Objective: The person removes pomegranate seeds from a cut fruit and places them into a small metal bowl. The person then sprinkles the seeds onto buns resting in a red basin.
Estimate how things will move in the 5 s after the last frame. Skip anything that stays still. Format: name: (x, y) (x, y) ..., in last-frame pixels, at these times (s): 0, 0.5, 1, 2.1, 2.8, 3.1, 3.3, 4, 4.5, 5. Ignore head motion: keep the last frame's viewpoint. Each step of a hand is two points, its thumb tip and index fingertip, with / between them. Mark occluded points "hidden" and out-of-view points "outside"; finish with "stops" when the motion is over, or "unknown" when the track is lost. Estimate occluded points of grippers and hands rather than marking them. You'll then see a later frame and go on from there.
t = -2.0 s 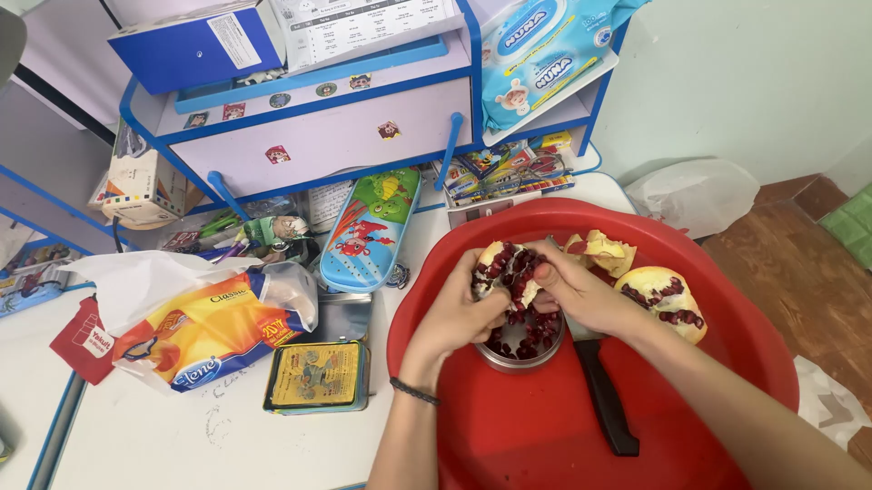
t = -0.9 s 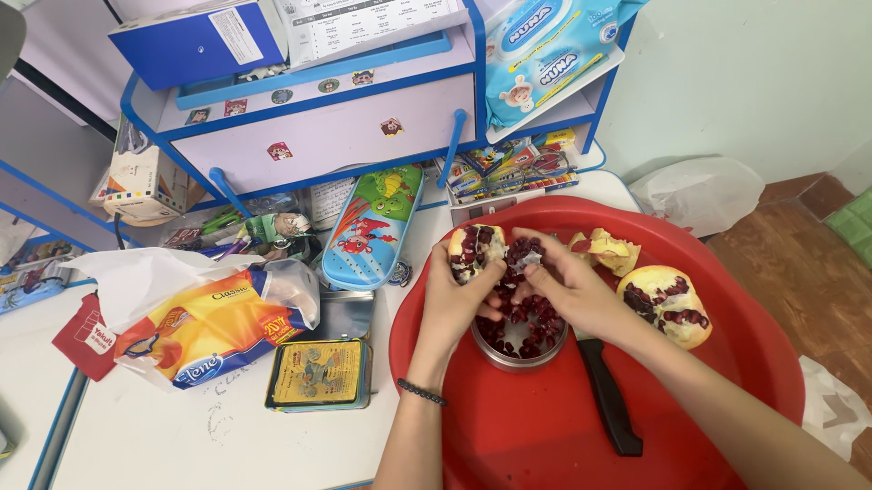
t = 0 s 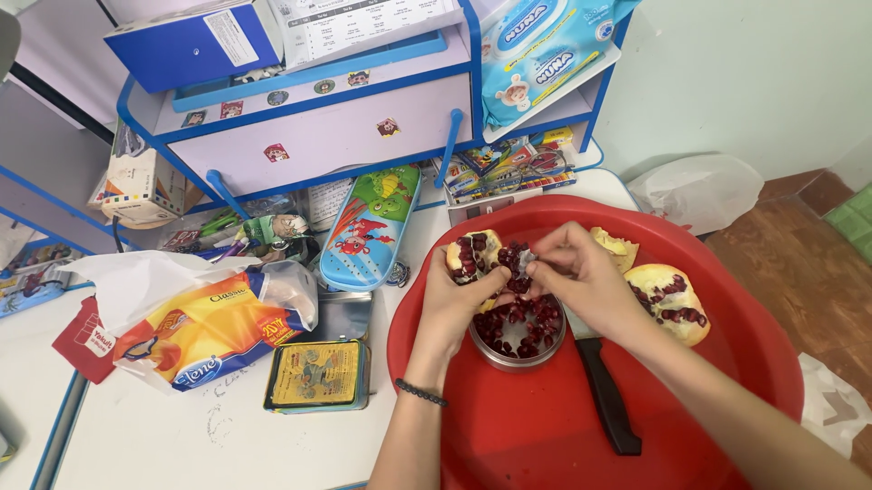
small pomegranate seed cluster: hidden hidden hidden hidden hidden hidden hidden (530, 258) (522, 272) (524, 278)
left hand: (504, 268)/(477, 248) (515, 266)/(477, 250) (495, 258)/(464, 246) (491, 257)/(468, 240) (482, 252)/(479, 243) (478, 256)/(480, 243) (484, 260)/(484, 243) (501, 260)/(476, 245) (514, 273)/(478, 245) (514, 279)/(484, 248)
right hand: (534, 266)/(539, 255) (537, 259)/(539, 254) (530, 275)/(537, 275) (578, 248)/(566, 240) (534, 276)/(533, 265) (585, 238)/(592, 237) (591, 245)/(587, 241) (528, 285)/(532, 251) (523, 280)/(534, 273) (519, 278)/(511, 268)

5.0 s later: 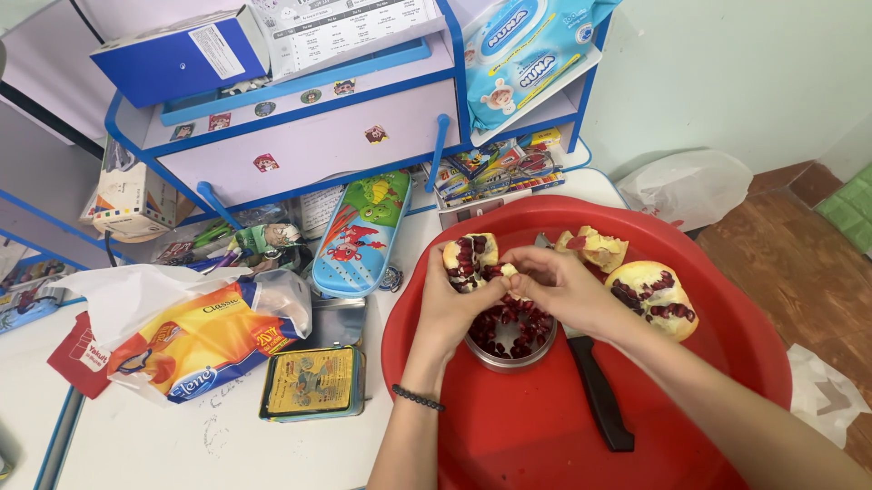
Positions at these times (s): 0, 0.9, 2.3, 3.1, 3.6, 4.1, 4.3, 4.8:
large pomegranate section with rind: (470, 260) (432, 264) (459, 294) (467, 295) (438, 299) stops
small pomegranate seed cluster: (514, 278) (515, 273) (534, 268) (533, 271) (528, 268) (528, 270) (530, 267) (579, 213)
left hand: (503, 279)/(473, 249) (452, 253)/(418, 264) (450, 281)/(444, 270) (473, 321)/(473, 310) (484, 324)/(483, 319) (492, 334)/(491, 323) (496, 329)/(487, 317) (558, 271)/(544, 271)
right hand: (508, 278)/(501, 267) (516, 274)/(513, 269) (533, 268)/(533, 261) (534, 272)/(532, 263) (533, 267)/(531, 258) (534, 270)/(533, 260) (534, 267)/(531, 257) (587, 204)/(583, 199)

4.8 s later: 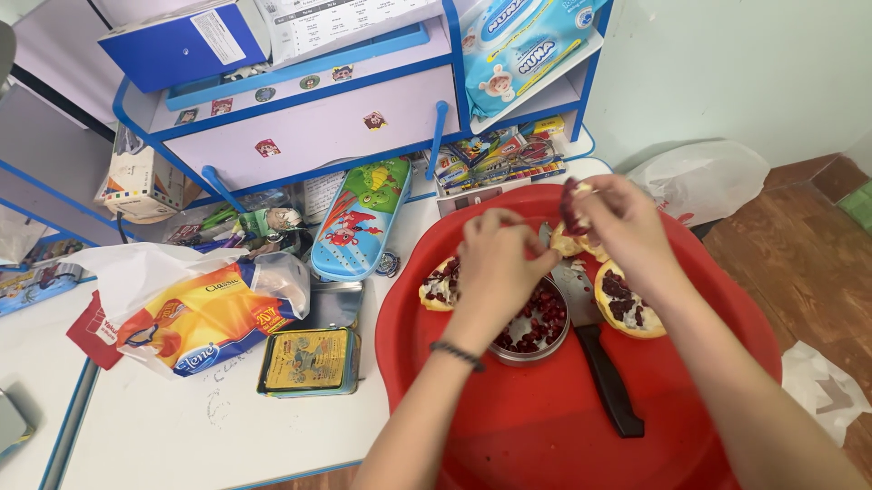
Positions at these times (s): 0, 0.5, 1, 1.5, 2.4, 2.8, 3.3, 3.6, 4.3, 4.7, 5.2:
small pomegranate seed cluster: (575, 207) (530, 245) (516, 274) (529, 288) (522, 284) (527, 282) (522, 283) stops
left hand: (550, 264)/(538, 263) (513, 239)/(522, 234) (511, 280)/(516, 259) (511, 277)/(514, 271) (513, 282)/(515, 270) (533, 303)/(514, 271) (521, 296)/(514, 263) (518, 296)/(518, 265) (518, 295)/(518, 268) (516, 293)/(524, 277) (521, 301)/(505, 266)
right hand: (583, 198)/(580, 193) (531, 240)/(533, 234) (516, 274)/(510, 268) (525, 286)/(520, 278) (520, 281)/(518, 272) (526, 278)/(520, 272) (529, 278)/(519, 264) (529, 280)/(519, 268) (524, 284)/(520, 275) (519, 286)/(523, 285) (521, 287)/(515, 280)

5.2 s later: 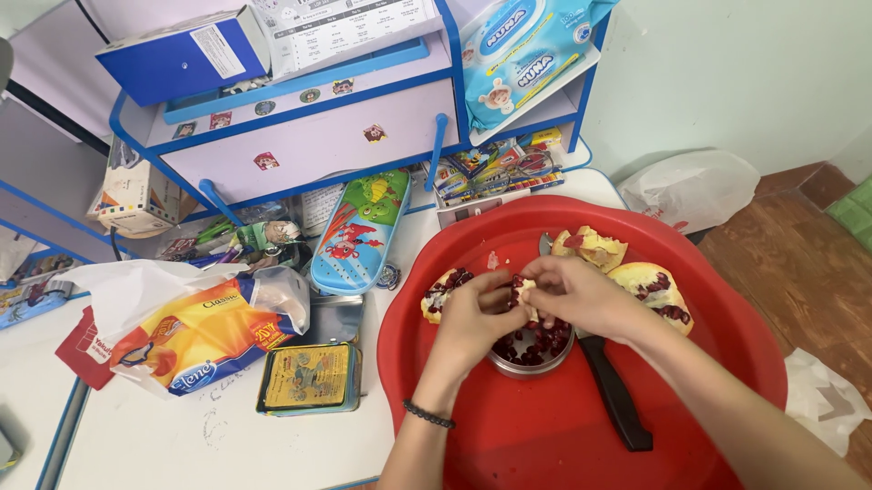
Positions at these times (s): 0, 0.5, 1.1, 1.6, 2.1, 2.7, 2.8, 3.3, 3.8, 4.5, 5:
small pomegranate seed cluster: (525, 295) (519, 288) (510, 288) (508, 287) (514, 290) stops
left hand: (525, 309)/(508, 273) (529, 312)/(515, 272) (531, 315)/(506, 273) (527, 305)/(508, 278) (531, 311)/(511, 279) (541, 321)/(512, 289) (547, 324)/(512, 285) (524, 308)/(516, 285) (518, 309)/(514, 286) (511, 311)/(509, 288) (511, 313)/(507, 289)
right hand: (525, 294)/(518, 287) (526, 293)/(518, 278) (524, 295)/(519, 281) (526, 291)/(519, 280) (529, 296)/(518, 281) (534, 299)/(518, 281) (526, 293)/(516, 287) (532, 280)/(516, 271) (539, 282)/(520, 268) (525, 302)/(510, 281) (520, 308)/(506, 285)

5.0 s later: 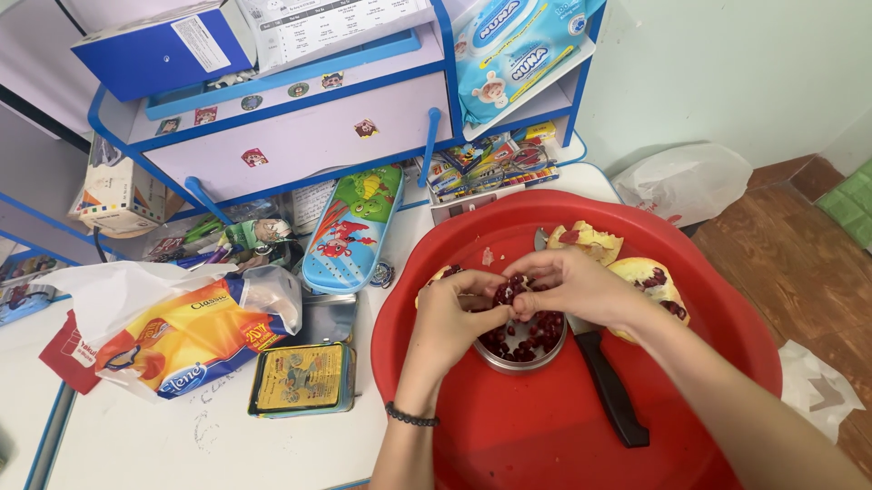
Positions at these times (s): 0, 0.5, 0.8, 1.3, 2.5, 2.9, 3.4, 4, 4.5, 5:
small pomegranate seed cluster: (512, 291) (509, 290) (494, 290) (490, 290) (482, 289) (473, 286) stops
left hand: (508, 310)/(504, 285) (498, 304)/(498, 280) (514, 306)/(502, 283) (518, 301)/(502, 285) (508, 295)/(493, 276) (503, 287)/(485, 273) stops
right hand: (517, 305)/(503, 281) (526, 300)/(500, 265) (525, 293)/(511, 277) (521, 298)/(517, 284) (521, 283)/(528, 274) (526, 299)/(524, 286) (541, 329)/(538, 314) (572, 275)/(583, 265) (536, 329)/(512, 323) (533, 331)/(524, 317)

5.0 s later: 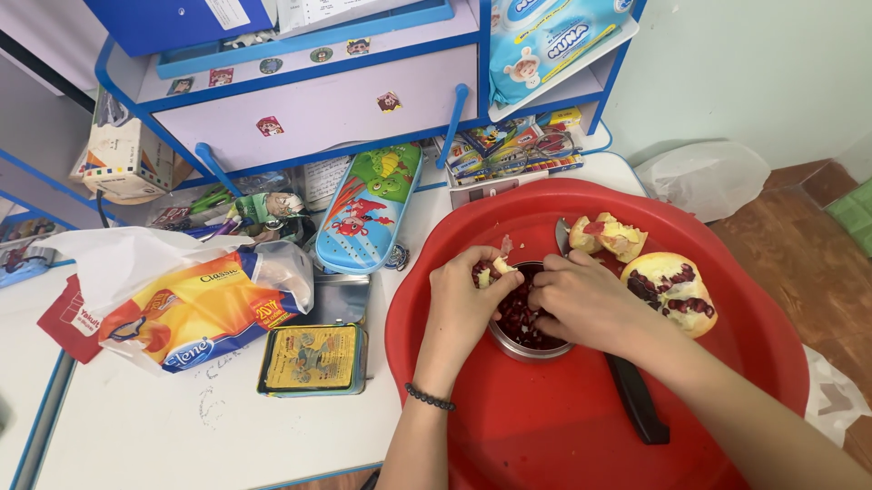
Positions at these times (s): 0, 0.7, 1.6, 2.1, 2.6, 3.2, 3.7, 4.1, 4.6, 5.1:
small pomegranate seed cluster: (490, 272) (490, 273) (494, 276) (495, 274) (493, 276) (495, 279) (504, 279) (528, 283) (533, 273) (529, 274)
pale scrap of pomegranate pith: hidden hidden hidden hidden hidden (523, 271) (561, 230) (546, 226) stops
left hand: (520, 274)/(503, 263) (520, 276)/(503, 265) (524, 280)/(506, 260) (525, 278)/(505, 262) (524, 281)/(508, 264) (529, 283)/(524, 263) (528, 266)/(527, 249) (516, 283)/(537, 252) (538, 292)/(536, 253) (540, 289)/(534, 253)
right hand: (548, 324)/(539, 308) (542, 312)/(543, 308) (569, 301)/(555, 299) (553, 323)/(545, 314) (549, 309)/(547, 303) (555, 297)/(553, 287) (577, 247)/(589, 236) (570, 251)/(566, 236) (548, 285)/(547, 279) (547, 283)/(541, 282)

